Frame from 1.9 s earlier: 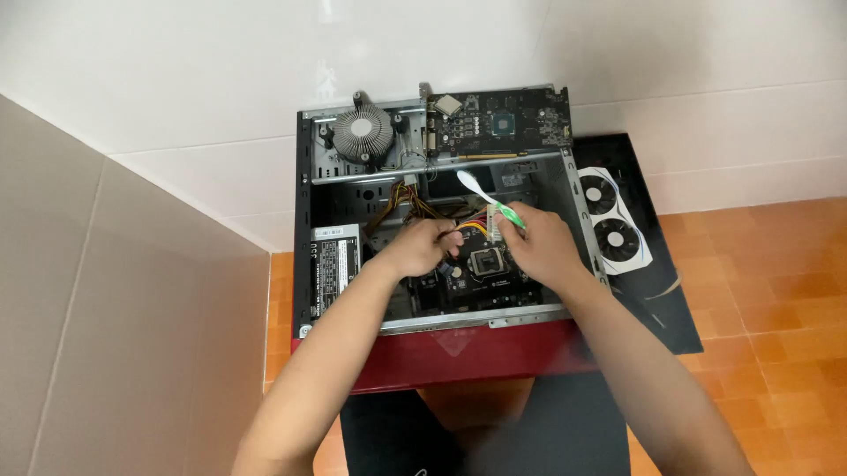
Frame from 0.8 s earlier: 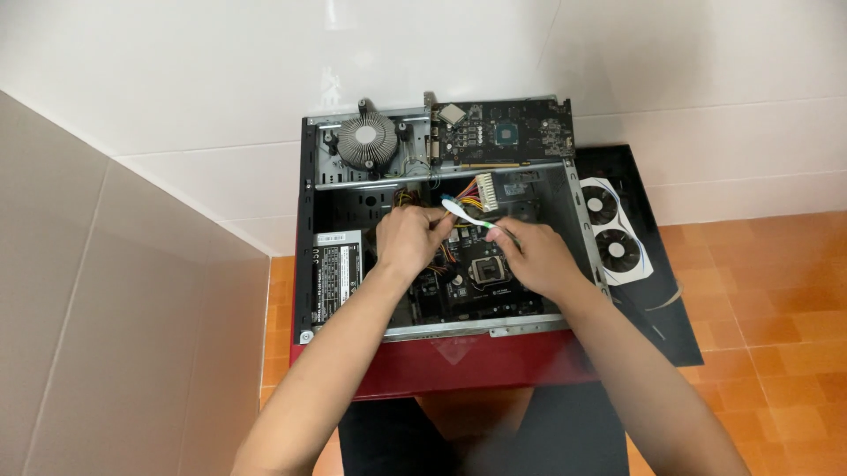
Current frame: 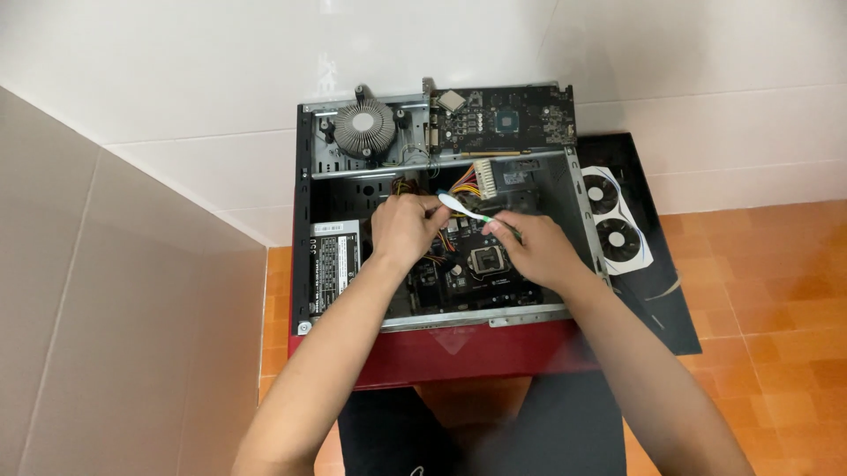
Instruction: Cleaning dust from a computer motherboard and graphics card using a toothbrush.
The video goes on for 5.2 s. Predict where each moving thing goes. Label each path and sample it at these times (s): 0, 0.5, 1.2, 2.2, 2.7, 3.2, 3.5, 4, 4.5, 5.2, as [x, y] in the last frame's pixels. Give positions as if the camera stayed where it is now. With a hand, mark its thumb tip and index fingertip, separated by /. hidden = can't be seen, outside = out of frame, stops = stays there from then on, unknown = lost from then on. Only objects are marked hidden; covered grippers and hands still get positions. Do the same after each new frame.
green and white toothbrush: [474, 216] [482, 202] [483, 204] [480, 210] [481, 205] [483, 204] [486, 202] [484, 203] [483, 223] [476, 227]
multicolored power cable bundle with connectors: [458, 189] [450, 195] [453, 191] [457, 189] [449, 194] [449, 194] [450, 192] [449, 192] [444, 197] [455, 234]
left hand: [443, 212]/[447, 219] [446, 209]/[448, 204] [444, 210]/[443, 219] [443, 208]/[443, 221] [444, 209]/[442, 221] [443, 210]/[444, 215] [444, 210]/[443, 216] [443, 207]/[444, 218] [437, 199]/[436, 225] [461, 232]/[454, 236]
right hand: [494, 227]/[487, 233] [500, 217]/[493, 224] [502, 218]/[497, 227] [500, 223]/[495, 231] [503, 219]/[496, 229] [504, 216]/[498, 227] [507, 214]/[501, 227] [506, 215]/[500, 227] [488, 236]/[510, 243] [468, 240]/[475, 226]

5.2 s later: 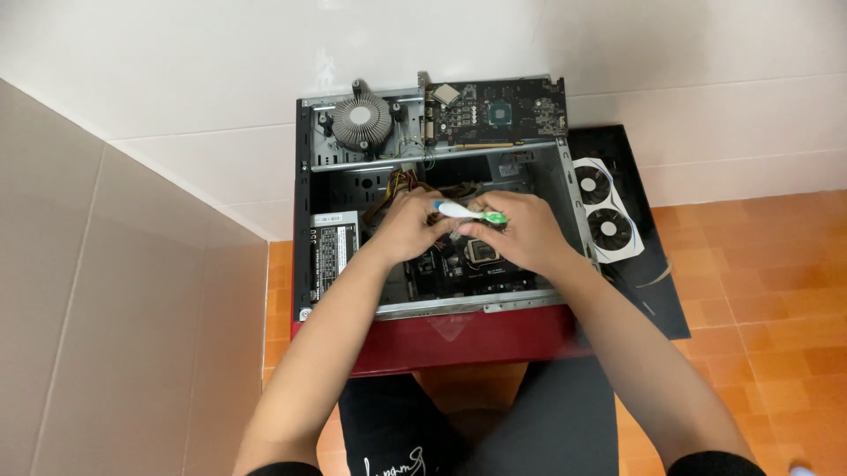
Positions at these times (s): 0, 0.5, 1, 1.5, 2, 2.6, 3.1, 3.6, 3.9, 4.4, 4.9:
green and white toothbrush: [472, 214] [515, 174] [514, 167] [475, 204] [477, 195] stops
multicolored power cable bundle with connectors: [453, 222] [468, 198] [471, 204] [468, 187] [461, 186] [453, 176] [453, 169] [455, 169] [457, 171] [451, 176] [450, 177]
left hand: [458, 221]/[452, 225] [461, 216]/[459, 209] [449, 196]/[448, 212] [436, 185]/[439, 205] [431, 177]/[436, 202] [428, 177]/[440, 200] stops
right hand: [464, 226]/[471, 213] [483, 187]/[521, 216] [502, 175]/[509, 213] [493, 208]/[504, 228] [493, 198]/[512, 224] [493, 200]/[512, 227] [492, 197]/[512, 223] [492, 200]/[510, 227] [492, 202]/[512, 226] [498, 200]/[508, 222] [495, 203]/[503, 224]

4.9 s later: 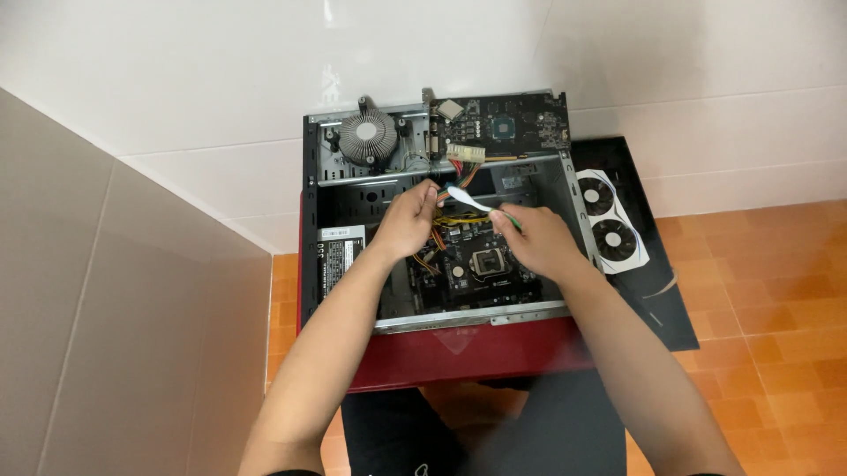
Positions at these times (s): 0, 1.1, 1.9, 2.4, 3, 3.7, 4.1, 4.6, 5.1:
left hand: [428, 192]/[441, 209] [429, 191]/[441, 212] [428, 191]/[440, 210] [433, 193]/[442, 211] [431, 193]/[441, 211] [432, 194]/[442, 211] [429, 193]/[440, 211] [431, 195]/[440, 211] [441, 204]/[442, 218]

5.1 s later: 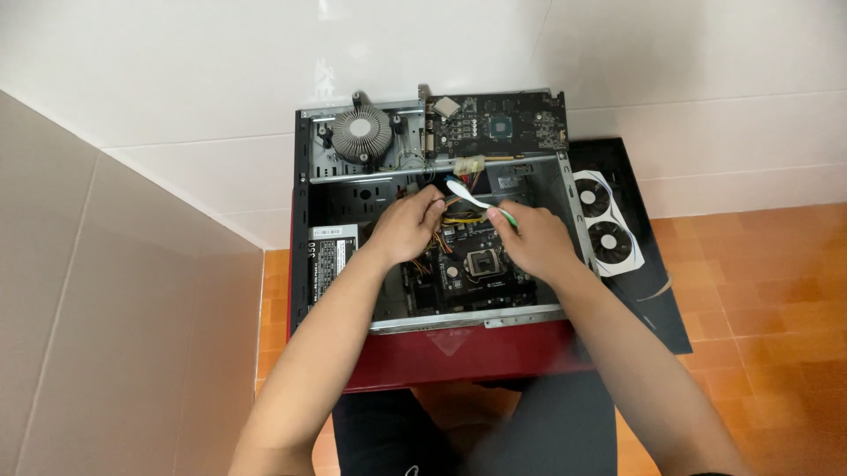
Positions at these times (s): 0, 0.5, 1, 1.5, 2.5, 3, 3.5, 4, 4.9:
multicolored power cable bundle with connectors: [451, 201] [459, 217] [454, 228] [448, 224] [459, 224] [451, 213] stops
left hand: [438, 202]/[439, 216] [451, 226]/[454, 226] [444, 246]/[461, 223] [428, 254]/[424, 207] [464, 241]/[465, 214] [452, 207]/[454, 210] [450, 207]/[442, 223] [446, 198]/[441, 224] [440, 200]/[452, 205]
right hand: [496, 214]/[508, 241] [483, 221]/[501, 237] [487, 220]/[504, 231] [496, 219]/[509, 231] [498, 219]/[511, 217] [490, 224]/[497, 245] [489, 216]/[502, 244] stops

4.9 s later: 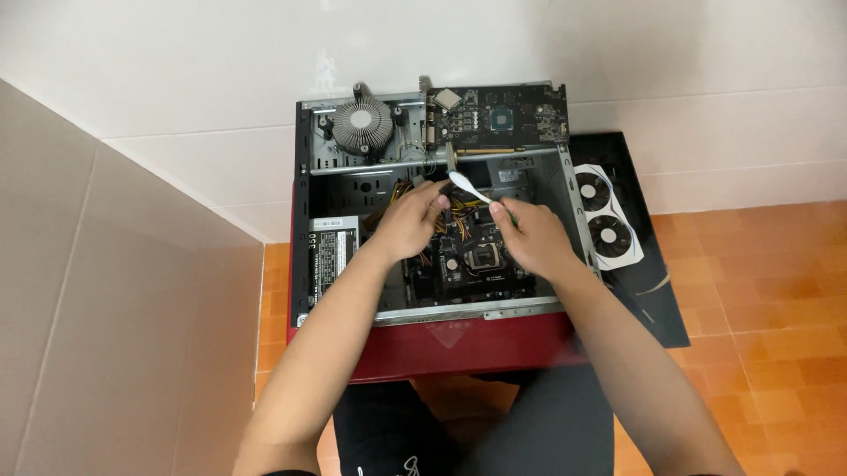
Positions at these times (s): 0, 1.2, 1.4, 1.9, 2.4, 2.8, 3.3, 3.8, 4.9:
left hand: [440, 195]/[452, 200] [450, 206]/[441, 211] [448, 205]/[439, 207] [442, 200]/[440, 199] [436, 196]/[437, 214] [436, 195]/[438, 221] [432, 191]/[442, 207] [434, 194]/[438, 217] [433, 190]/[436, 217]

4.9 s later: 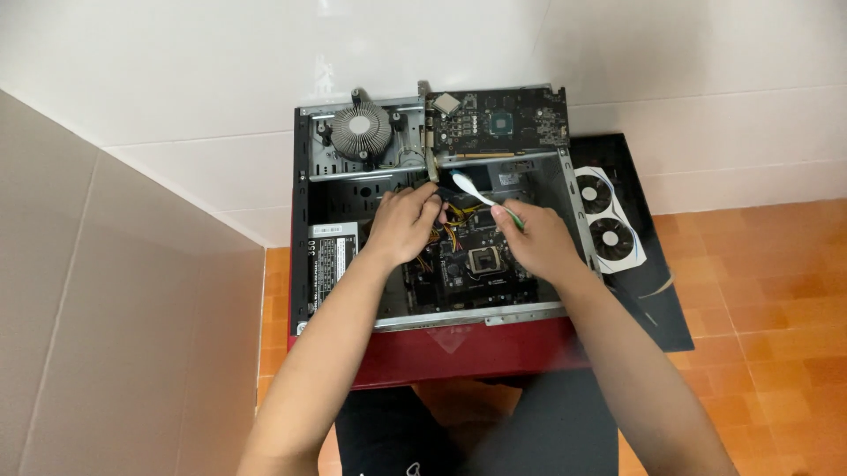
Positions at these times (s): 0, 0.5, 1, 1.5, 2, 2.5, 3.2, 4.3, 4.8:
left hand: [434, 194]/[437, 220] [438, 192]/[437, 219] [433, 191]/[439, 188] [432, 191]/[439, 187] [431, 193]/[437, 186] [431, 194]/[454, 194] [443, 203]/[448, 197] [445, 205]/[443, 200] [452, 216]/[438, 209]

